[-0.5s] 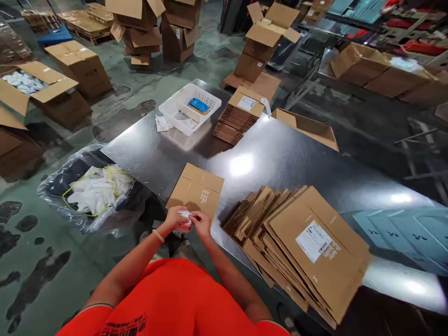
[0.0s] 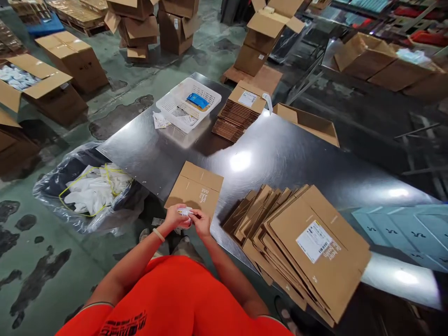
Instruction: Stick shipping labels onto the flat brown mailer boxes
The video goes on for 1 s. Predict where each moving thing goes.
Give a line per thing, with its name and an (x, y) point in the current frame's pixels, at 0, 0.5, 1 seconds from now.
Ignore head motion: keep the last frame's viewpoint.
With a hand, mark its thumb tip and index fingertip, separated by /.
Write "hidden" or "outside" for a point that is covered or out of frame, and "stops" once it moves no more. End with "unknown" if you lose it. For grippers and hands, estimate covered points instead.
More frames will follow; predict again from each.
white shipping label: (185, 212) (188, 208) (199, 193)
white label backing strip: (186, 219) (175, 222) (173, 225)
left hand: (187, 218)/(186, 209) (191, 233)/(186, 231) (171, 231)/(169, 231)
right hand: (187, 212)/(189, 212) (203, 191)/(201, 192) (183, 196)/(188, 185)

